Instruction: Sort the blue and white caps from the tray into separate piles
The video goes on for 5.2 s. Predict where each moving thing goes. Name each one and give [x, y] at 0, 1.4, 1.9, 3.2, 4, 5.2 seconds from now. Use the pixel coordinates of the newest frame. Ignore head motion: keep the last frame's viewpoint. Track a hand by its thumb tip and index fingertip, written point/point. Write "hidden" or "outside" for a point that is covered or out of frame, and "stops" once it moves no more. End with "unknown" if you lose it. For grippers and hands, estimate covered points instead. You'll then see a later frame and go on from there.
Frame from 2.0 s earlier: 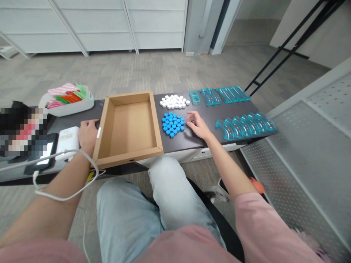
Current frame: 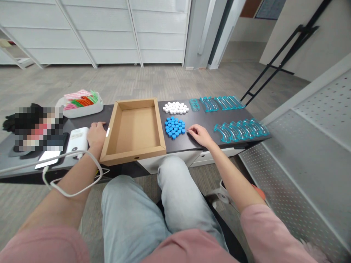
left hand: [107, 126]/[104, 124] [106, 127]/[103, 123] [107, 127]/[104, 123] [108, 127]/[105, 124] [106, 128]/[105, 125] [98, 122]/[101, 118]
right hand: [187, 130]/[188, 133] [179, 113]/[178, 118] [181, 113]/[181, 118] [182, 112]/[182, 109] [172, 112]/[175, 105] [189, 127]/[186, 127]

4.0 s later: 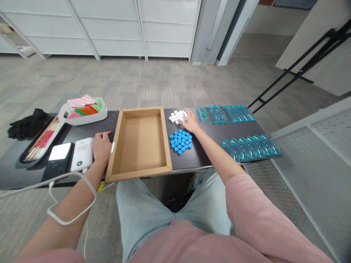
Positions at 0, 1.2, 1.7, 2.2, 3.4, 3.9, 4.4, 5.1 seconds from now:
left hand: [110, 136]/[109, 132] [102, 131]/[106, 126] [120, 134]/[117, 129] unknown
right hand: [178, 120]/[181, 113] [195, 140]/[192, 138] [195, 141]/[193, 138] [195, 141]/[194, 139] [203, 166]/[197, 167] [206, 195]/[205, 176] [203, 187]/[206, 171] [197, 176]/[191, 170]

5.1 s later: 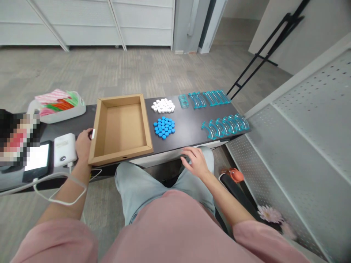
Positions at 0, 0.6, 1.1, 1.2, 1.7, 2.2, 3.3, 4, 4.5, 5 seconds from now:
pile of blue caps: [164, 127] [164, 125] [178, 126] stops
right hand: [182, 156]/[177, 152] [157, 132]/[153, 124] [170, 129]/[168, 120] [172, 129]/[170, 120] [185, 140]/[180, 135] [189, 171]/[190, 155] stops

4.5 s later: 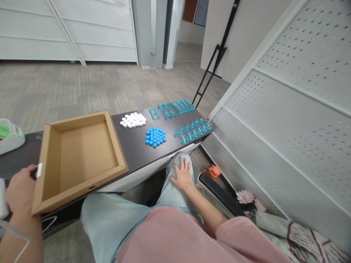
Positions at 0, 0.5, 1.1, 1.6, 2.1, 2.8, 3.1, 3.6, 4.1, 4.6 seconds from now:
pile of blue caps: [156, 137] [156, 137] [153, 137] [146, 138] [142, 140] stops
handful of blue caps: hidden hidden hidden hidden [158, 137] [160, 135] [161, 133] [162, 137] [161, 136] [147, 128]
right hand: [171, 179]/[171, 165] [170, 179]/[169, 164] [150, 149]/[155, 127] [150, 144]/[151, 132] [152, 143]/[154, 133] [153, 138]/[155, 137] [154, 136]/[156, 135] [154, 141]/[156, 139] [151, 139]/[159, 138] [137, 132]/[142, 130]

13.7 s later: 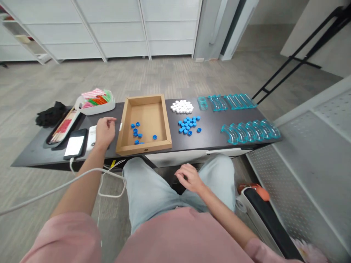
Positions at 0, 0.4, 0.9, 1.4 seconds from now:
left hand: [112, 121]/[115, 120] [123, 128]/[124, 126] stops
right hand: [176, 173]/[172, 178] [185, 136]/[190, 120] [183, 130]/[183, 123] [184, 129]/[185, 125]

